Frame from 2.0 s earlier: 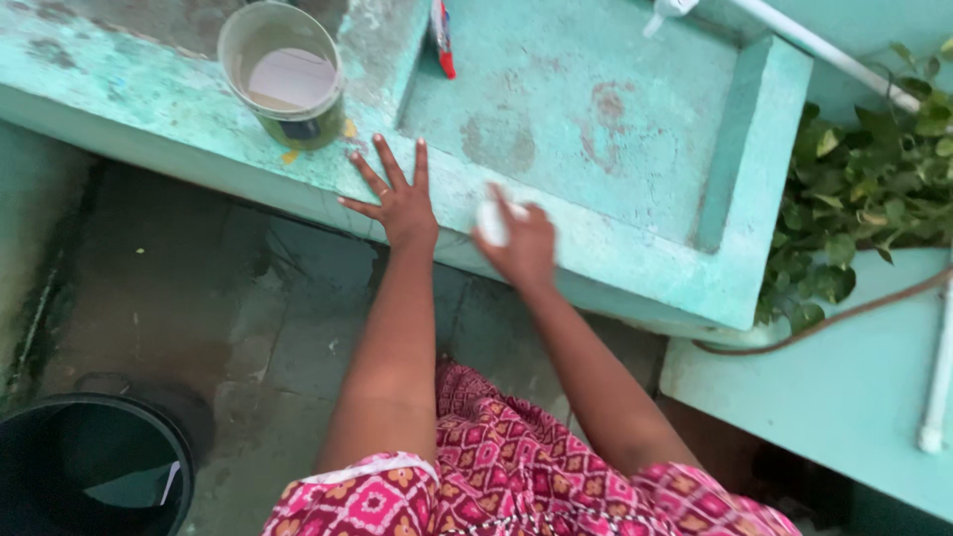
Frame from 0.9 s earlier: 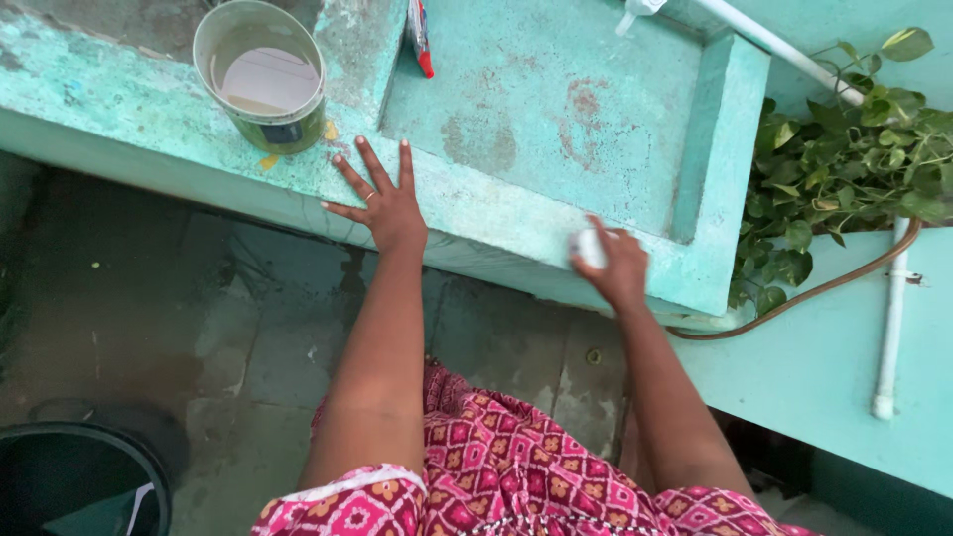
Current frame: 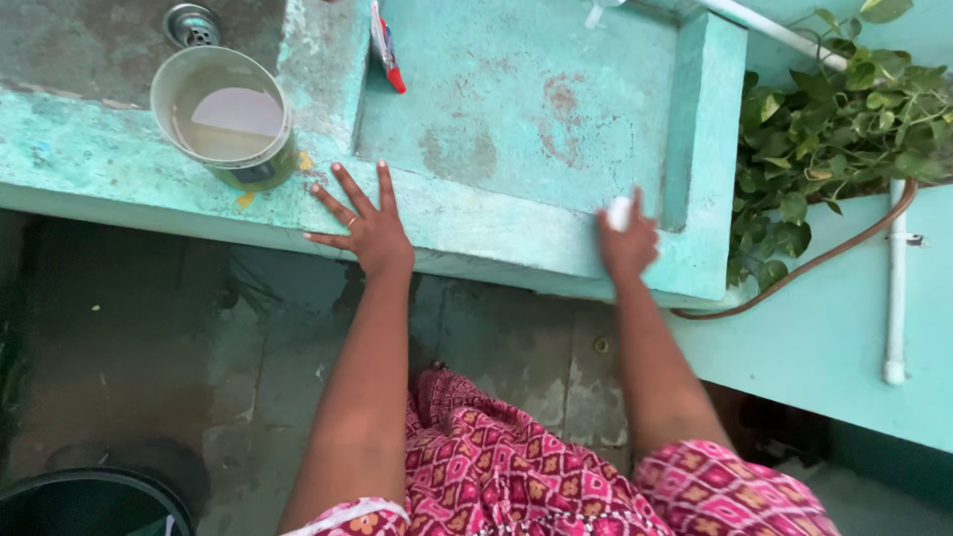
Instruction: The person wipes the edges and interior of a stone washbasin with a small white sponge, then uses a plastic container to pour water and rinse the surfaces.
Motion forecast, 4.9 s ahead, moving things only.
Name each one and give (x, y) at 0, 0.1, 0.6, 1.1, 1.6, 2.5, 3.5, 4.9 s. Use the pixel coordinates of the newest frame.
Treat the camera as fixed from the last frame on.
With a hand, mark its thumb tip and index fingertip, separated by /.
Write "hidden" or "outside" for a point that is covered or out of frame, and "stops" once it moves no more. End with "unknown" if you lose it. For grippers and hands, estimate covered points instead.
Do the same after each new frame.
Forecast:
white oval scrub brush with red bristles: (619, 219) (549, 207) (627, 250) (661, 251) (663, 249) (668, 262) (646, 237) (562, 246)
left hand: (381, 230)/(379, 161) (381, 228)/(380, 160) (379, 230)/(379, 161) (474, 260)/(502, 211) (475, 253)/(508, 200) (478, 252)/(511, 198) (476, 254)/(508, 197) (477, 261)/(509, 202)
right hand: (588, 216)/(627, 188) (527, 209)/(561, 169) (602, 250)/(630, 230) (639, 250)/(676, 221) (640, 249)/(676, 217) (649, 272)/(676, 239) (627, 243)/(655, 209) (545, 261)/(566, 220)

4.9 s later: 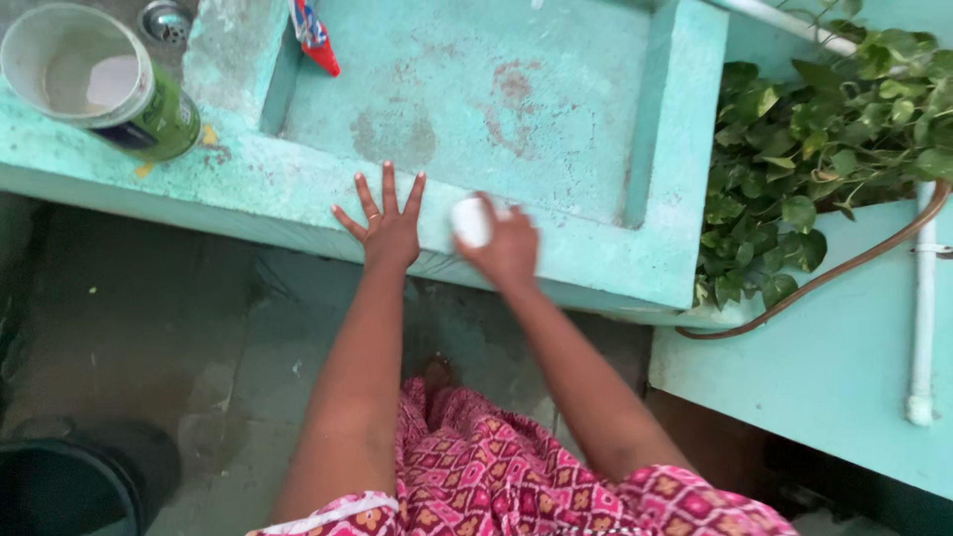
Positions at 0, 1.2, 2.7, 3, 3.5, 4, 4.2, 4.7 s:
white oval scrub brush with red bristles: (474, 223) (523, 214) (537, 214) (545, 231) (576, 229) (616, 225) (687, 242) (580, 236)
left hand: (389, 239)/(423, 178) (387, 239)/(420, 176) (392, 239)/(423, 175) (438, 218)/(414, 176) (433, 194)/(406, 173) stops
right hand: (455, 239)/(478, 196) (500, 225)/(533, 190) (514, 222)/(556, 192) (523, 243)/(562, 203) (548, 235)/(598, 216) (592, 232)/(630, 221) (662, 236)/(715, 229) (556, 247)/(604, 209)

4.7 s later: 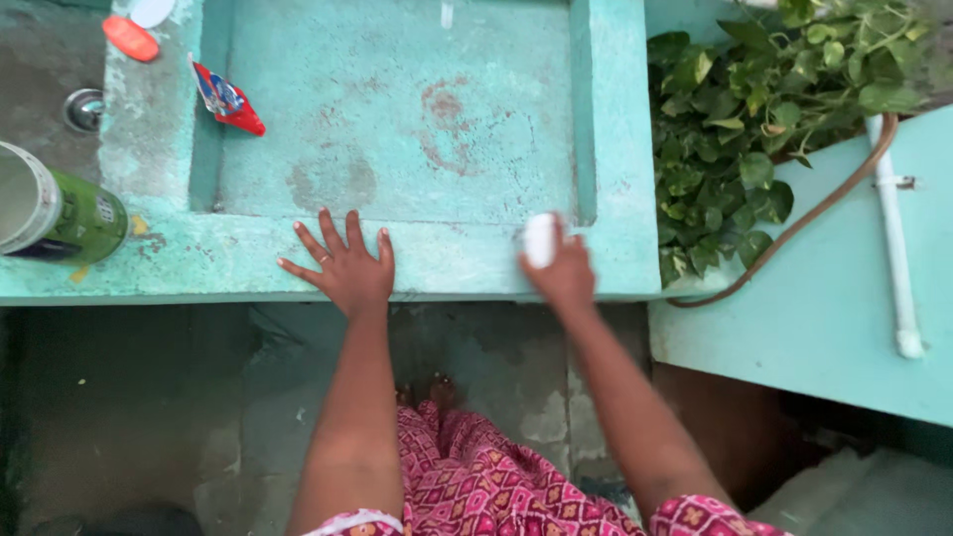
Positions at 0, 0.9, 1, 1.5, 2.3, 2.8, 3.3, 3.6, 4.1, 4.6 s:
white oval scrub brush with red bristles: (541, 243) (648, 221) (630, 204) (556, 178) (563, 179) (581, 175) (576, 178) (586, 162) (577, 123) (578, 164)
left hand: (381, 235)/(351, 216) (514, 236)/(496, 220) (515, 235)/(497, 219) (515, 233)/(502, 218) (589, 201)/(553, 156) (589, 193)/(572, 157) (582, 199)/(562, 169) (593, 171)/(570, 149) (583, 134)/(568, 109) (589, 202)/(566, 157)
right hand: (519, 258)/(559, 212) (627, 225)/(678, 205) (606, 212)/(659, 180) (538, 194)/(566, 154) (626, 183)/(657, 157) (626, 182)/(656, 156) (623, 181)/(656, 153) (625, 181)/(656, 154) (622, 180)/(654, 152) (618, 184)/(650, 157)

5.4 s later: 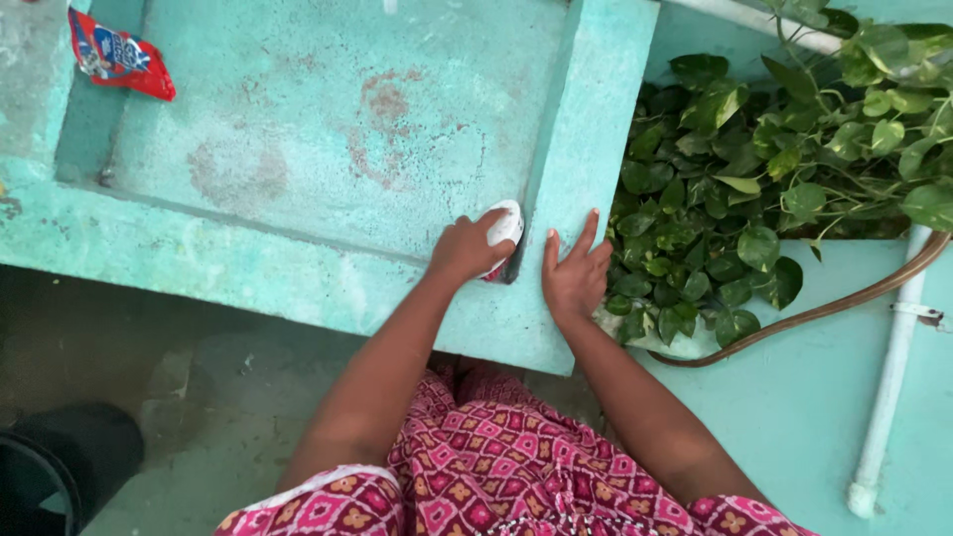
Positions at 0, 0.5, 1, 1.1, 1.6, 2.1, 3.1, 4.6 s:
white oval scrub brush with red bristles: (502, 232) (512, 162) (503, 216) (507, 192) (505, 226) (516, 146) (509, 142) (504, 139)
left hand: (509, 248)/(499, 210) (531, 183)/(517, 143) (519, 236)/(509, 197) (527, 216)/(514, 177) (518, 245)/(508, 208) (539, 171)/(523, 129) (268, 277)/(212, 279) (252, 275)/(203, 283)
right hand: (550, 236)/(598, 212) (552, 232)/(601, 208) (551, 234)/(600, 208) (552, 232)/(599, 207) (554, 232)/(602, 206) (554, 231)/(602, 206) (559, 232)/(609, 208) (493, 144)/(522, 113)

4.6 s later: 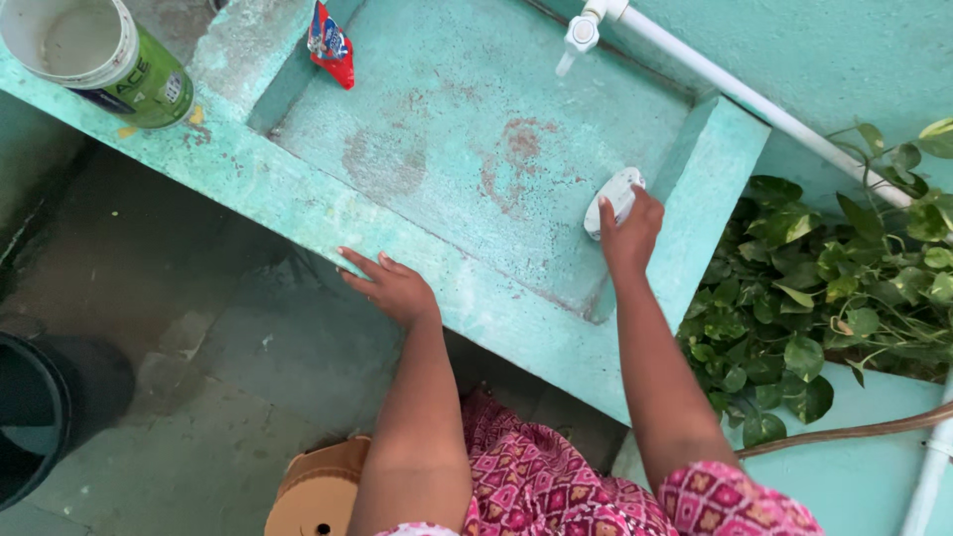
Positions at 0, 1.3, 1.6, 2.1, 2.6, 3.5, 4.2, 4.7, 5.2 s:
white oval scrub brush with red bristles: (614, 203) (589, 186) (506, 230) (473, 231) (475, 240) (432, 213) (570, 291) (482, 242) (569, 293)
right hand: (602, 204)/(635, 186) (569, 205)/(601, 169) (505, 253)/(512, 205) (475, 255)/(467, 216) (474, 237)/(467, 216) (429, 229)/(422, 190) (558, 294)/(554, 264) (481, 257)/(478, 223) (561, 305)/(549, 278)

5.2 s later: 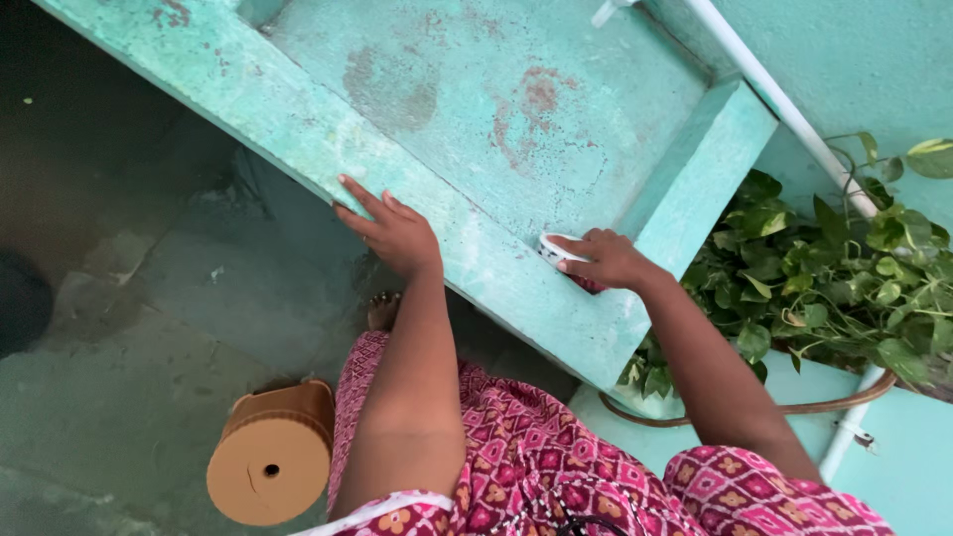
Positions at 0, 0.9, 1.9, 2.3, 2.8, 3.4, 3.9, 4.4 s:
white oval scrub brush with red bristles: (567, 258) (585, 262) (561, 243) (571, 232) stops
left hand: (384, 191)/(340, 177) (378, 195)/(332, 181) (380, 195)/(334, 179) (382, 196)/(337, 181) (381, 198)/(336, 184) (228, 132)/(218, 121) outside outside
right hand: (562, 268)/(550, 240) (605, 284)/(575, 255) (583, 250)/(596, 231) (591, 276)/(603, 252) (568, 322)/(631, 262) (571, 327)/(637, 264) (565, 319)/(632, 254) (561, 308)/(629, 242)

